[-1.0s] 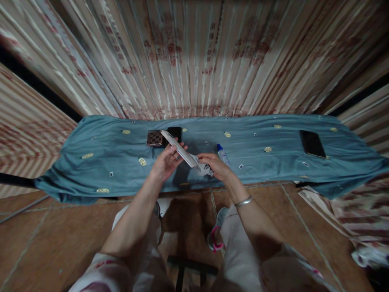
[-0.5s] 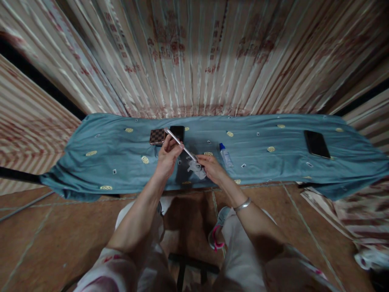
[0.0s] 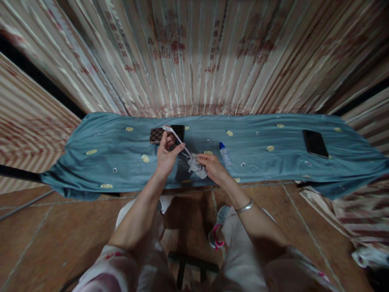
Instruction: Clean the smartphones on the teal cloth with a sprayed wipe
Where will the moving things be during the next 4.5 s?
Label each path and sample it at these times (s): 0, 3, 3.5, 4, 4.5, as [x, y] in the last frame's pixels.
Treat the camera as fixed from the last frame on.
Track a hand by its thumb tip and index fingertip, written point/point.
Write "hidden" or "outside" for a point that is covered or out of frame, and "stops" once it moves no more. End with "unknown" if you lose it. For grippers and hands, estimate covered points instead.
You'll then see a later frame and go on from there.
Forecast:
white smartphone: [181, 144] hidden [209, 133] stops
white wipe: [196, 167] [214, 149] [205, 154] [191, 153] [190, 159]
right hand: [193, 160]/[192, 159] [217, 146]/[213, 144] [206, 146]/[202, 146] [190, 158]/[188, 150] [192, 155]/[190, 154]

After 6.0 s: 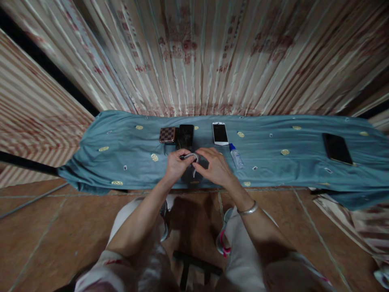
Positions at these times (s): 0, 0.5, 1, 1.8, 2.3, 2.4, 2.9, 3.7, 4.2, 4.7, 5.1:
white wipe: [193, 160] [194, 157] [200, 163] [199, 161] [198, 158] [197, 158] [197, 158] [196, 161] [199, 161] [200, 164] [198, 158]
clear spray bottle with blue cap: [235, 156] [235, 156] [235, 156] [238, 152] [223, 161] [219, 164] [208, 169] [208, 166] [229, 159] [234, 160] [238, 162]
left hand: [195, 157]/[193, 158] [187, 155]/[183, 156] [193, 158]/[191, 163] [197, 157]/[193, 158] [195, 155]/[193, 156] [195, 156]/[193, 156] [196, 159]/[193, 154] [196, 160]/[195, 155] [193, 160]/[192, 154] [194, 163]/[194, 158] [189, 155]/[191, 152]
right hand: [194, 164]/[194, 155] [206, 155]/[202, 154] [207, 151]/[205, 153] [233, 154]/[235, 151] [220, 155]/[213, 145] [213, 161]/[208, 146] [208, 172]/[197, 153] [206, 170]/[199, 157] [228, 165]/[225, 150] [221, 155]/[221, 146] [204, 155]/[205, 156]

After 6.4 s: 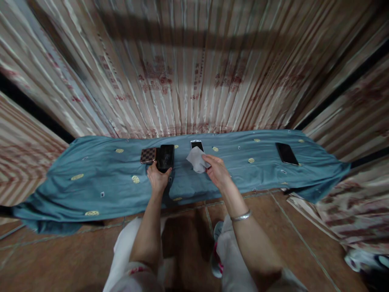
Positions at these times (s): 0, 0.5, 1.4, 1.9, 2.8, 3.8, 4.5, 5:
white wipe: [197, 160] [193, 162] [168, 164] [169, 160] [177, 161] [191, 161] [179, 172] [175, 178]
black smartphone with cracked screen: [165, 157] [161, 164] [167, 172] [171, 172] [179, 181] [178, 173] [170, 165] [168, 164]
left hand: [170, 168]/[157, 160] [160, 171]/[149, 169] [161, 174]/[163, 175] [167, 178]/[172, 173] [175, 183]/[178, 182] [170, 180]/[175, 175] [163, 173]/[167, 168] [160, 170]/[163, 166]
right hand: [202, 156]/[201, 158] [196, 158]/[196, 160] [171, 171]/[167, 169] [168, 175]/[168, 161] [184, 167]/[178, 160] [189, 160]/[189, 156] [176, 166]/[179, 171] [172, 173]/[174, 177]

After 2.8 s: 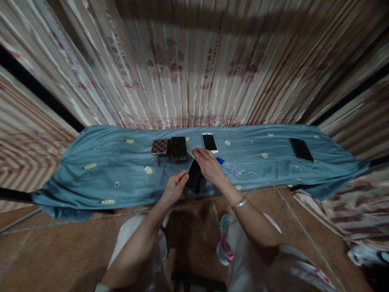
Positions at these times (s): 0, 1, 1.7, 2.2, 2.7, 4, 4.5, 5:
white wipe: [191, 152] [205, 153] [194, 164] [191, 170] [195, 173] [181, 168] [172, 168] [188, 156]
black smartphone with cracked screen: [194, 173] [194, 165] [185, 156] [183, 155] [179, 162] [177, 170] [180, 171] [188, 176]
left hand: [192, 175]/[193, 174] [188, 171]/[190, 167] [180, 164]/[182, 159] [177, 161]/[178, 157] [162, 155]/[182, 154] [166, 160]/[182, 161] [167, 163]/[180, 165] [182, 166]/[194, 171]
right hand: [199, 159]/[192, 151] [203, 152]/[202, 148] [192, 158]/[193, 163] [188, 165]/[189, 168] [192, 170]/[190, 172] [184, 174]/[177, 167] [180, 178]/[166, 170] [192, 159]/[185, 151]

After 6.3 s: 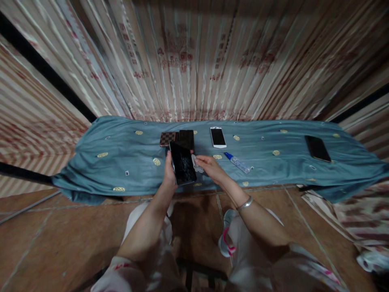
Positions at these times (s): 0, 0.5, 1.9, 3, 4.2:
white wipe: [196, 163] [193, 173] [188, 163] [179, 167] [195, 154]
black smartphone with cracked screen: [183, 163] [177, 161] [184, 162] [185, 166] [192, 171]
left hand: [171, 150]/[188, 148] [163, 152]/[180, 146] [174, 152]/[191, 150] [172, 154]/[185, 160] [185, 159]/[197, 157]
right hand: [192, 160]/[191, 162] [192, 172]/[190, 178] [192, 170]/[185, 163] [188, 175]/[174, 168] [202, 161]/[192, 154]

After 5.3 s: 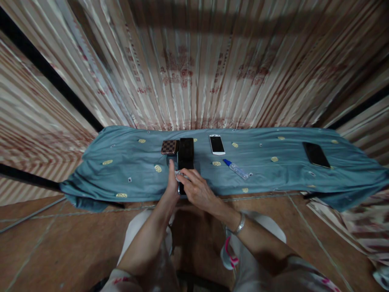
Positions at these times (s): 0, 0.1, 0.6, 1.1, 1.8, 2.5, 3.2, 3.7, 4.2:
white wipe: [178, 174] [177, 176] [174, 186] [186, 178] [195, 167] [201, 156] [194, 159] [189, 169] [186, 180]
black smartphone with cracked screen: [184, 170] [184, 170] [178, 166] [176, 163] [187, 170] [194, 176] [195, 184] [193, 181] hidden
right hand: [186, 183]/[174, 177] [185, 185]/[173, 180] [185, 194]/[171, 189] [196, 186]/[183, 180] [202, 172]/[192, 165] [207, 161]/[199, 156] [202, 166]/[191, 159] [196, 174]/[187, 171] [194, 188]/[183, 186]

